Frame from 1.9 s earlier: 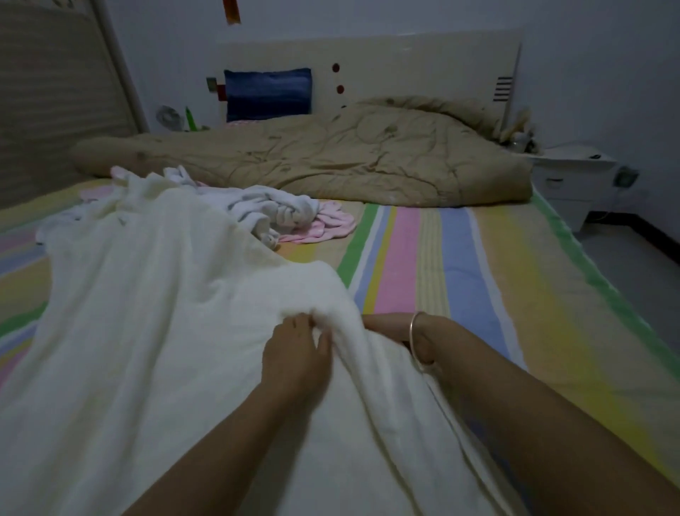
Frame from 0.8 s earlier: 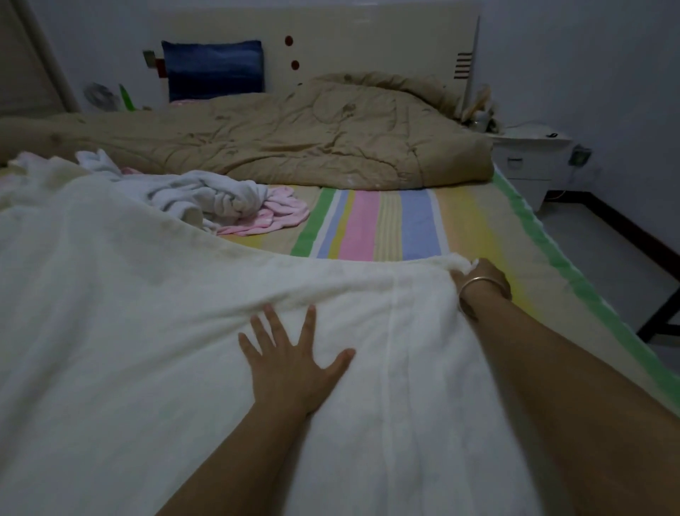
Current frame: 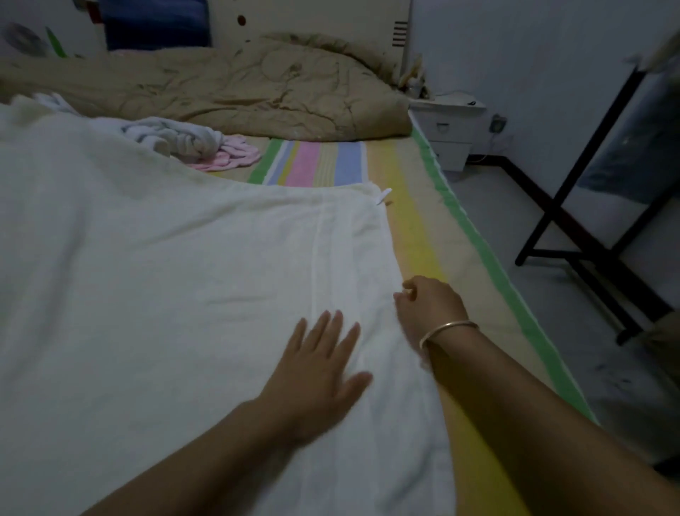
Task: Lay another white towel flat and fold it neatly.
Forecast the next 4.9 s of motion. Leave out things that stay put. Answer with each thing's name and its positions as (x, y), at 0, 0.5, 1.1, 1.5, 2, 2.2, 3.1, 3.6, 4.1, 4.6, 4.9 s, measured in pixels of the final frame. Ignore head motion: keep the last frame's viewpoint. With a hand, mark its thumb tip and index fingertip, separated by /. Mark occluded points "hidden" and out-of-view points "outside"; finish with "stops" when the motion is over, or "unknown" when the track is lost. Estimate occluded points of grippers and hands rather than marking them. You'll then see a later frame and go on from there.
cream-white bath towel: (170, 309) (117, 325) (141, 295) (141, 295) (141, 295) (141, 295) (58, 171) outside outside outside outside
left hand: (368, 371)/(359, 319) (420, 503)/(434, 446) (300, 385)/(319, 403) outside outside outside outside outside outside outside outside
right hand: (396, 289)/(406, 288) (410, 357)/(433, 338) (315, 366)/(324, 319) (11, 372)/(40, 316) outside outside outside outside outside outside outside

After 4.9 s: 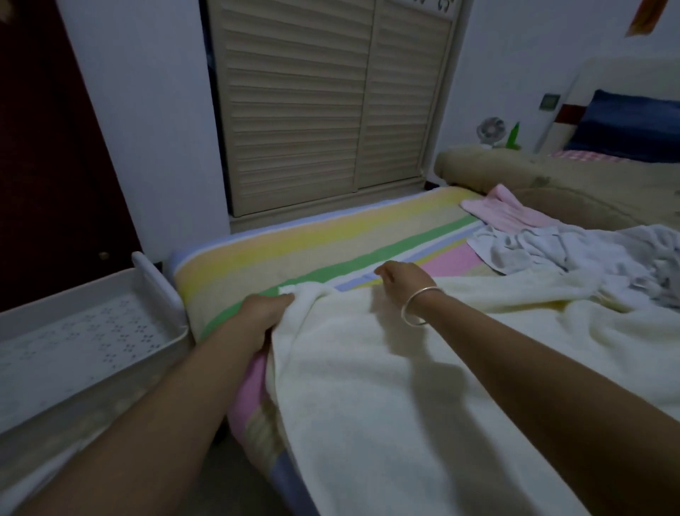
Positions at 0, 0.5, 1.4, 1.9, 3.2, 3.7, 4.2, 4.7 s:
cream-white bath towel: (489, 394) (445, 381) (414, 360) (421, 385) outside outside stops
left hand: (298, 292)/(284, 305) (264, 291)/(262, 308) (228, 268)/(213, 274) (223, 309)/(218, 291) unknown
right hand: (385, 271)/(379, 273) (386, 295)/(391, 303) (344, 223)/(343, 219) (312, 294)/(311, 260) unknown

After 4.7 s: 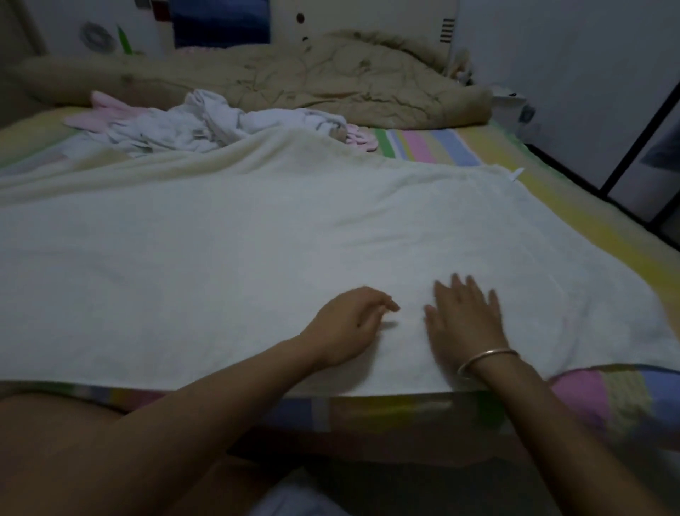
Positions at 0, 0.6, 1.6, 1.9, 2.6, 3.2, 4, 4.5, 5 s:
cream-white bath towel: (276, 261) (276, 261) (276, 261) (276, 261) (244, 239) (156, 234) (121, 223) (56, 253) (43, 235)
crumpled white towel: (228, 124) (228, 124) (234, 128) (237, 131) (256, 122) stops
left hand: (382, 306)/(393, 306) (94, 233)/(117, 216) unknown
right hand: (429, 302)/(438, 276) (156, 228)/(174, 208) unknown

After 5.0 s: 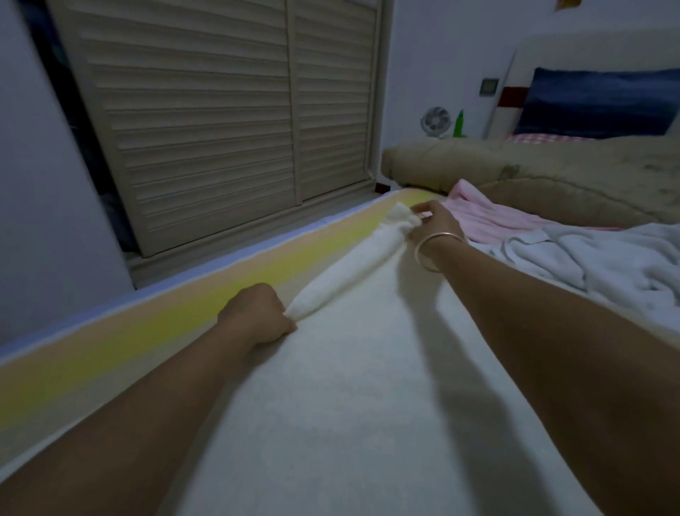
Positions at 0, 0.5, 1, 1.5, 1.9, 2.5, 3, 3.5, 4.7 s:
cream-white bath towel: (393, 404) (387, 410) (500, 472) outside hidden hidden hidden hidden hidden
left hand: (294, 323)/(274, 320) (271, 331)/(230, 334) (38, 473)/(20, 489) outside unknown
right hand: (410, 230)/(414, 211) (338, 274)/(328, 256) (282, 484)/(274, 461) unknown

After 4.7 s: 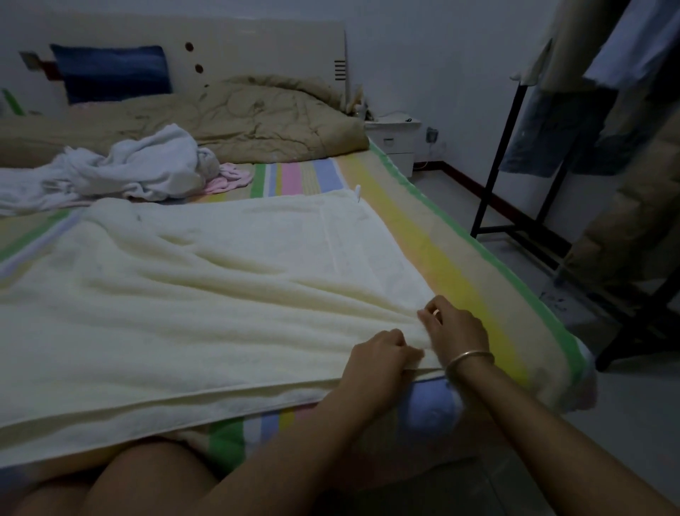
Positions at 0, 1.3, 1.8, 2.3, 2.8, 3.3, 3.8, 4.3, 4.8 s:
cream-white bath towel: (212, 303) (205, 314) (158, 314) (165, 321) (174, 327) (187, 322) (202, 312) (199, 307) (224, 300)
left hand: (419, 354)/(426, 340) (64, 421)/(81, 375) outside outside (134, 447)/(138, 426) (269, 411)/(275, 393) (337, 391)/(335, 376) (357, 387)/(356, 385) (223, 305)/(232, 307)
right hand: (420, 310)/(429, 317) (153, 392)/(171, 378) (121, 414)/(145, 410) (114, 442)/(139, 445) (261, 394)/(254, 391) (315, 370)/(310, 366) (423, 329)/(447, 324) (442, 330)/(462, 329) (277, 292)/(275, 281)

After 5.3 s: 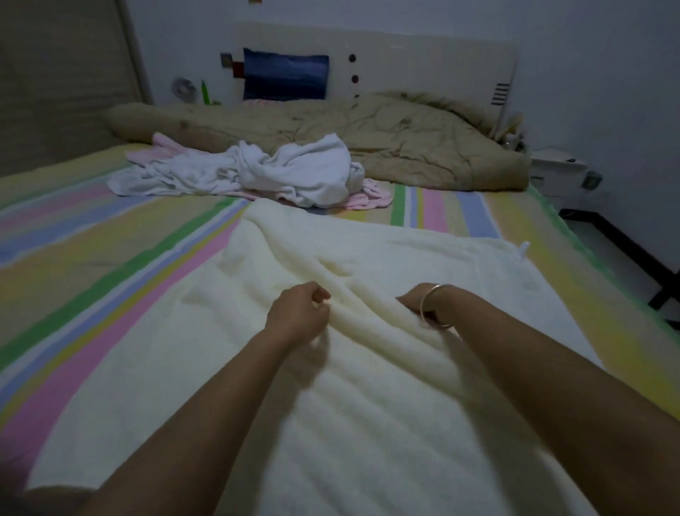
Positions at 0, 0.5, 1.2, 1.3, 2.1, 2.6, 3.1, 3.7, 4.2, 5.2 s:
cream-white bath towel: (351, 340) (348, 309) (369, 288) (374, 282) (381, 276) (399, 277) (404, 276) (409, 275) (417, 279) (403, 282)
left hand: (326, 302)/(328, 295) (349, 251)/(326, 248) (421, 251)/(419, 242) (431, 233)/(428, 229) (436, 249)/(429, 230) (436, 234)/(426, 252) (423, 236)/(413, 232) (437, 231)/(432, 229) (431, 234)/(430, 232) (587, 329)/(547, 326)
right hand: (391, 302)/(404, 318) (360, 269)/(366, 284) (452, 252)/(453, 265) (449, 255)/(454, 260) (492, 239)/(502, 249) (493, 258)/(491, 259) (503, 244)/(506, 252) (497, 246)/(496, 251) (500, 241)/(498, 245) (535, 251)/(539, 260)

